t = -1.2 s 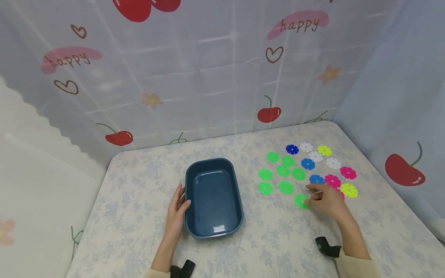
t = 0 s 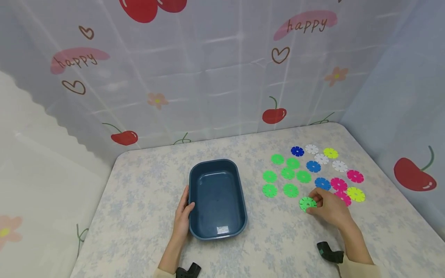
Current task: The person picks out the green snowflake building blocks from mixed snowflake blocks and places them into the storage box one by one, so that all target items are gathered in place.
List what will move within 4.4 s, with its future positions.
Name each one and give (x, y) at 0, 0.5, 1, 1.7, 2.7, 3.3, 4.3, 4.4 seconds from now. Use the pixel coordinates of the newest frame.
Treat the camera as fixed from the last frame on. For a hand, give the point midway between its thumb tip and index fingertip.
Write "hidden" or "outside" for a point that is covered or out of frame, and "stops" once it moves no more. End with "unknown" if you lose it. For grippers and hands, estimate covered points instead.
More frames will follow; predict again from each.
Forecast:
green snowflake block: (308, 204) (307, 206) (296, 190) (247, 169) (208, 177) (207, 180) stops
right hand: (310, 205) (312, 203) (302, 187) (254, 167) (215, 176) stops

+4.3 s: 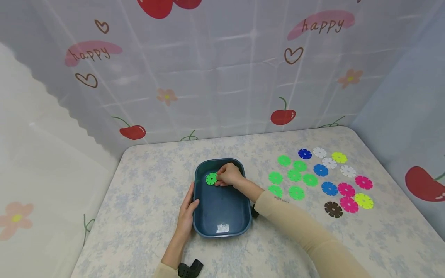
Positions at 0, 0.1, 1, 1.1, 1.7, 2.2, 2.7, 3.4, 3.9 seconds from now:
right hand: (218, 176) (218, 176) (229, 176) (242, 176) (298, 183) (299, 189) (299, 193) (299, 193) (303, 195)

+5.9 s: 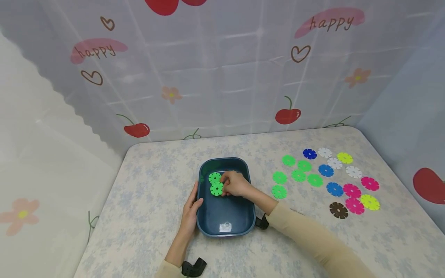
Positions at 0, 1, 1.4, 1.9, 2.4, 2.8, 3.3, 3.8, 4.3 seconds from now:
right hand: (223, 186) (221, 188) (221, 188) (225, 178) (275, 175) (290, 183) (284, 188) (282, 190) (282, 191)

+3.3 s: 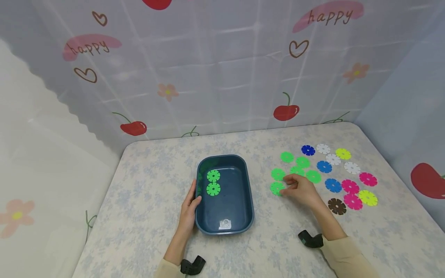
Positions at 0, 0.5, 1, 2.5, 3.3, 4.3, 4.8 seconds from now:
green snowflake block: (277, 188) (278, 187) (278, 188) (279, 180) (244, 178) (215, 199) (215, 202)
right hand: (283, 185) (281, 187) (281, 188) (285, 177) (249, 176) (219, 196) (219, 199)

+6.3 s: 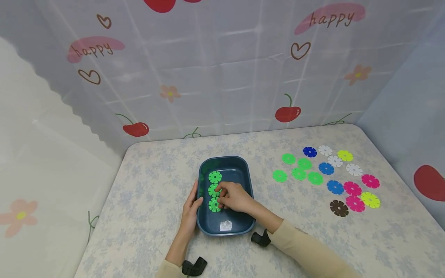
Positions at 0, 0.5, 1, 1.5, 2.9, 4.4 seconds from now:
green snowflake block: (280, 176) (280, 176) (280, 176) (280, 176) (280, 175) (263, 170)
right hand: (219, 196) (249, 181) (284, 169) (284, 172) (283, 175) (269, 168)

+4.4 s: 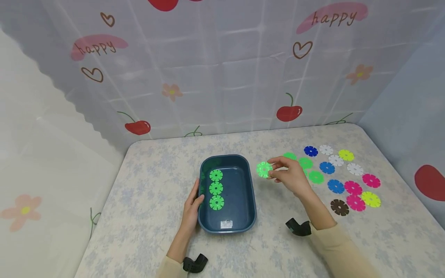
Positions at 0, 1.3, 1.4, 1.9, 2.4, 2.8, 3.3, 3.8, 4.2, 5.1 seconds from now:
green snowflake block: (264, 169) (220, 216) stops
right hand: (270, 167) (223, 210) (223, 211) (223, 215) (223, 215) (221, 214) (236, 201) (305, 170) (320, 170) (317, 177)

